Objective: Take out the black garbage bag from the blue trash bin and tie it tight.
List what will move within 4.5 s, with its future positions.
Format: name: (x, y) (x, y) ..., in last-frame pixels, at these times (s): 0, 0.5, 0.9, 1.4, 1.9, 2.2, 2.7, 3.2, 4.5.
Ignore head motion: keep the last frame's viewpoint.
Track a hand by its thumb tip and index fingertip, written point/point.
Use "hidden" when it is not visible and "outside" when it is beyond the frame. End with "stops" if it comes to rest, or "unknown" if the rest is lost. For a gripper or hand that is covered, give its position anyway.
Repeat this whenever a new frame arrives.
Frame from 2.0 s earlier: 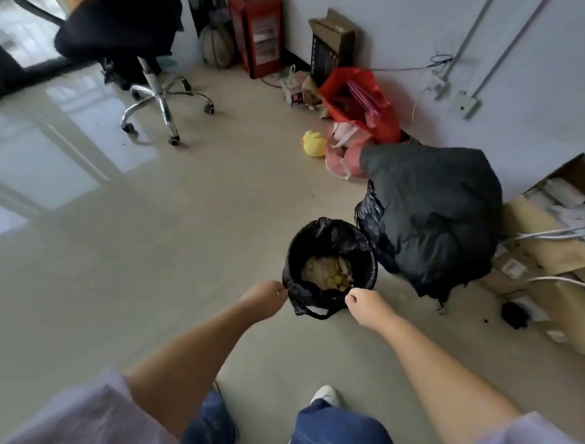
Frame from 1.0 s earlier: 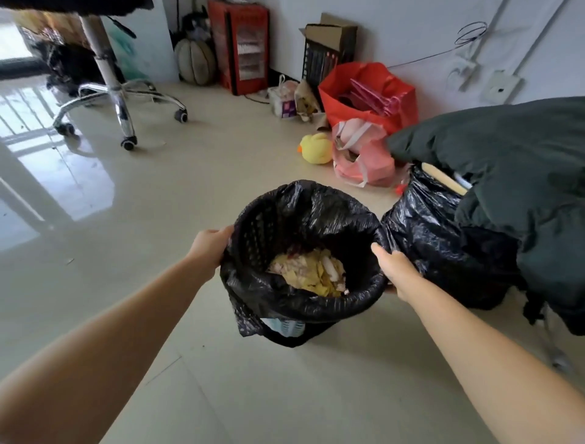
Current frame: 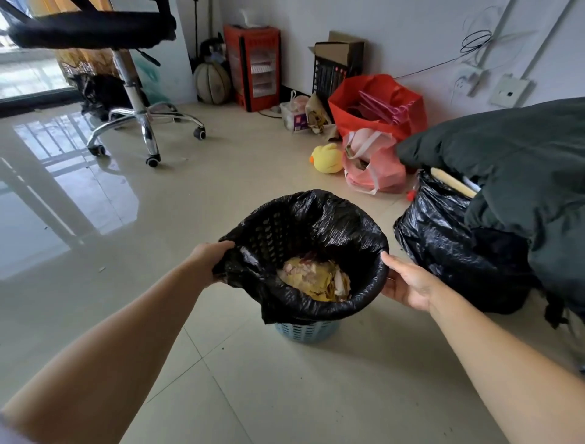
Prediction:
black garbage bag: (306, 258) (300, 260) (301, 260) (297, 245) (306, 259) (307, 259) (301, 257) (306, 260) (296, 264)
left hand: (238, 247)/(236, 255) (248, 273)/(235, 279) (232, 269)/(227, 279) (230, 237)/(233, 230) (263, 284)/(258, 287) (285, 267)/(299, 274) (296, 232)/(298, 232) (313, 246)/(310, 225) (271, 229)/(278, 221)
right hand: (377, 255)/(373, 258) (372, 246)/(359, 256) (379, 250)/(378, 253) (378, 247)/(373, 247) (378, 259)/(374, 259) (375, 268)/(375, 272) (346, 231)/(348, 233) (339, 214)/(327, 207) (317, 251)/(313, 224)

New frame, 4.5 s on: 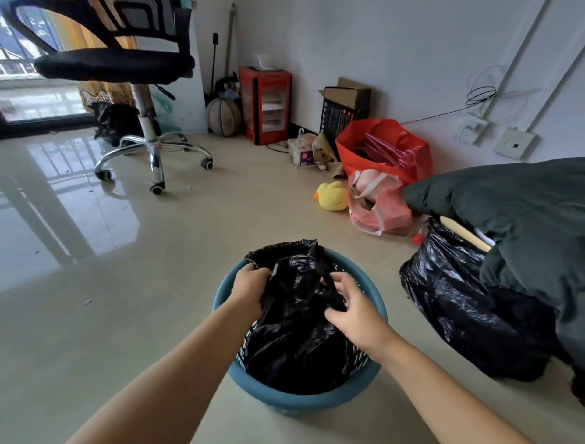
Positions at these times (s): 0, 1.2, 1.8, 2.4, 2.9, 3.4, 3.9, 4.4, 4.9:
black garbage bag: (297, 320) (301, 345) (299, 309) (335, 271) (327, 388) (331, 374) (329, 363) stops
blue plastic mesh trash bin: (300, 334) (300, 334) (298, 335) (206, 267) (206, 267) (211, 282) stops
left hand: (273, 276)/(280, 268) (300, 298)/(317, 296) (230, 310)/(236, 296) (196, 283)/(182, 283) (246, 286)/(244, 293) (284, 277)/(295, 277) (248, 221)/(245, 230) (259, 213)/(266, 227) (258, 222)/(266, 231)
right hand: (321, 307)/(318, 276) (302, 311)/(302, 263) (330, 250)/(325, 256) (371, 209)/(369, 190) (337, 322)/(336, 319) (357, 311)/(351, 299) (397, 290)/(396, 298) (386, 302)/(393, 284) (428, 309)/(431, 315)

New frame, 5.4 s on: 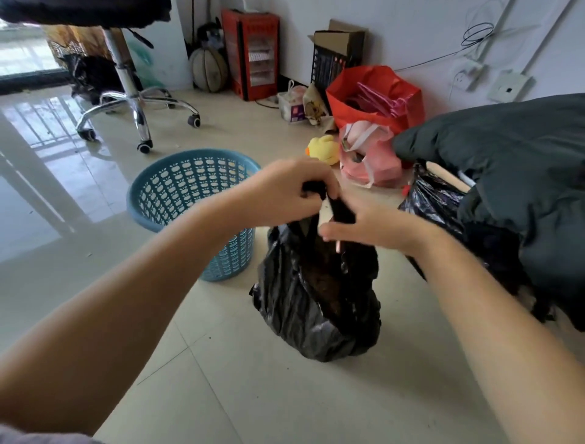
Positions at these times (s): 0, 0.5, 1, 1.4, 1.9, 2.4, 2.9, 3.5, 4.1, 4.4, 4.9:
black garbage bag: (318, 288) (316, 291) (299, 314) (294, 319) (292, 325) (288, 322) (287, 324) (290, 331) (294, 321) (302, 272) hidden
left hand: (315, 196)/(337, 194) (320, 256)/(333, 225) (301, 230)/(310, 243) (300, 224)/(306, 234) (214, 284)/(207, 285) (235, 257)/(242, 263) (304, 253)/(300, 246) (298, 263)/(280, 277) (305, 281)/(292, 291) (311, 223)/(289, 240) unknown
right hand: (314, 229)/(306, 209) (329, 169)/(291, 196) (330, 235)/(327, 239) (305, 253)/(296, 215) (382, 284)/(378, 304) (370, 239)/(370, 242) (301, 248)/(296, 251) (313, 261)/(321, 273) (317, 285)/(328, 288) (335, 226)/(353, 237) unknown

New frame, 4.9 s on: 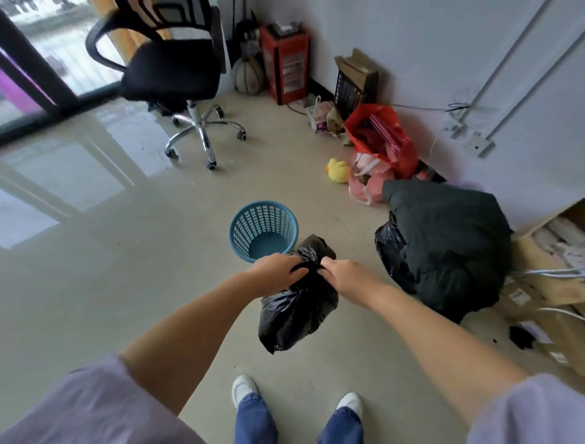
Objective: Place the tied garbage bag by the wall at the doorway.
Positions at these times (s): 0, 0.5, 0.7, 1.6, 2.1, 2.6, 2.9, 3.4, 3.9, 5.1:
black garbage bag: (297, 300) (300, 324) (305, 321) outside hidden hidden hidden hidden hidden hidden
left hand: (306, 268)/(294, 274) (307, 270)/(295, 274) (324, 265)/(309, 267) outside unknown
right hand: (318, 268)/(331, 273) (322, 271)/(331, 271) (341, 267)/(350, 268) outside unknown

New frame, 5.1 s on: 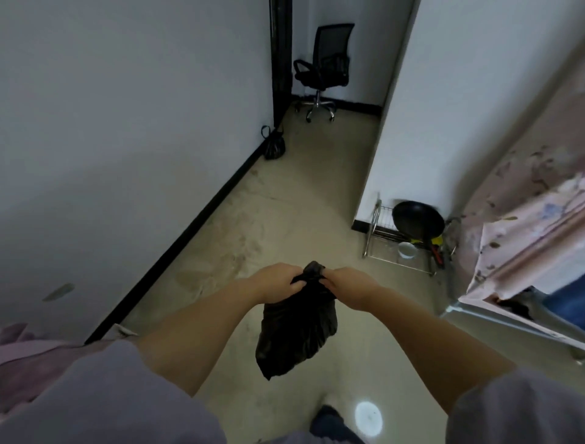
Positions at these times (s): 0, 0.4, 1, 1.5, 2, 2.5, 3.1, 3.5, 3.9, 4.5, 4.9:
black garbage bag: (296, 322) (303, 213) (278, 135) (284, 106) (279, 93) (272, 92) (260, 132) (262, 148) stops
left hand: (304, 280)/(295, 285) (303, 184)/(295, 188) (281, 120)/(276, 126) (282, 97)/(277, 104) (272, 86)/(271, 91) (260, 89)/(260, 93) (233, 113)/(234, 112) (236, 109)/(233, 111) (240, 110)/(238, 114) (249, 78)/(249, 80) (241, 77)/(240, 80)
right hand: (320, 277)/(323, 278) (313, 182)/(320, 188) (289, 118)/(292, 124) (289, 93)/(291, 99) (280, 83)/(284, 89) (266, 91)/(270, 91) (260, 129)/(263, 132) (261, 142)/(264, 144) (262, 130)/(262, 130) (260, 79)/(263, 74) (253, 73)/(253, 77)

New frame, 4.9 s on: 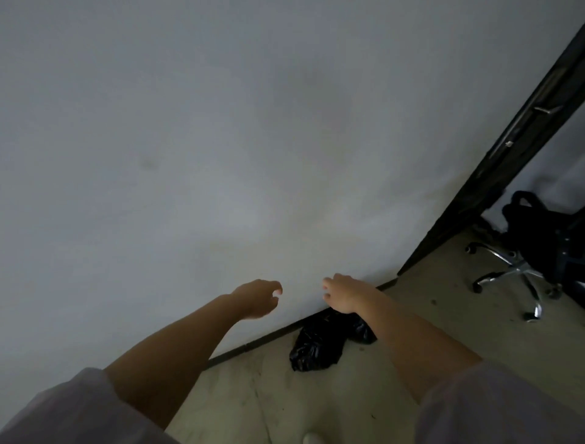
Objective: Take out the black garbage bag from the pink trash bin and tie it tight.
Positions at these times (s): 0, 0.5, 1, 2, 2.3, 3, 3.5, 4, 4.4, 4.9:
left hand: (275, 295)/(280, 290) (216, 348)/(215, 340) outside unknown
right hand: (324, 291)/(326, 286) (258, 310)/(265, 310) outside unknown

